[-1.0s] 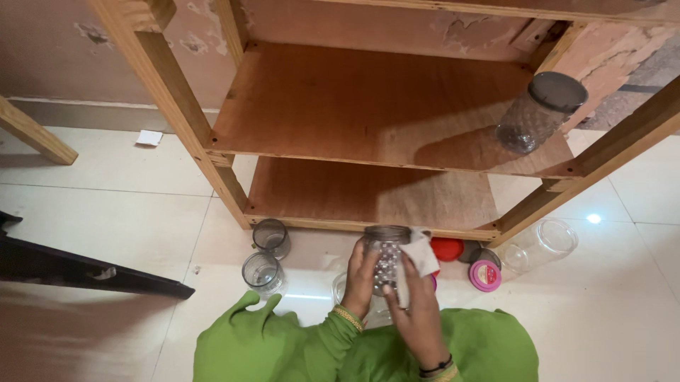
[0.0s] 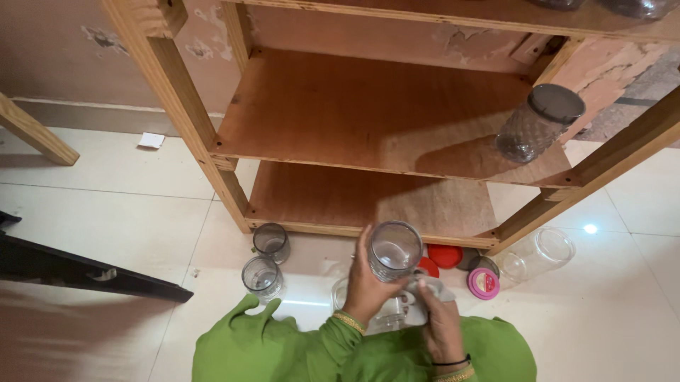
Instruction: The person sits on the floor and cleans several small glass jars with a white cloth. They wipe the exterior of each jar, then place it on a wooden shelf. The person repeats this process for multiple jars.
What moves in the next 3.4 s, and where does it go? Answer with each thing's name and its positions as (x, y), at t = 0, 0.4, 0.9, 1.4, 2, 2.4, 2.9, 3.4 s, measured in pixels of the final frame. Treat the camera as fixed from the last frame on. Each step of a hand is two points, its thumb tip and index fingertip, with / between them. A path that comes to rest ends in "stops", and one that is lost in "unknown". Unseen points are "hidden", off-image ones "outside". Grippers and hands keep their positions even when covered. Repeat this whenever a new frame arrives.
textured grey transparent jar: (392, 253) (394, 255) (403, 274) (406, 276) (403, 276) (406, 277) (402, 271) (379, 251)
white cloth: (423, 298) (444, 267) (416, 293) hidden hidden hidden hidden (440, 287)
left hand: (414, 279)/(372, 225) (391, 278)/(383, 231) (391, 286)/(407, 258) (398, 291)/(418, 272) (400, 297)/(422, 284) (406, 291)/(421, 280) (399, 288)/(419, 278) (386, 277)/(364, 225)
right hand: (429, 281)/(424, 276) (451, 274)/(445, 264) (387, 304)/(390, 291) (387, 316)/(387, 289) (393, 324)/(394, 296) (415, 303)/(409, 270) (418, 288)/(406, 258) (436, 293)/(437, 272)

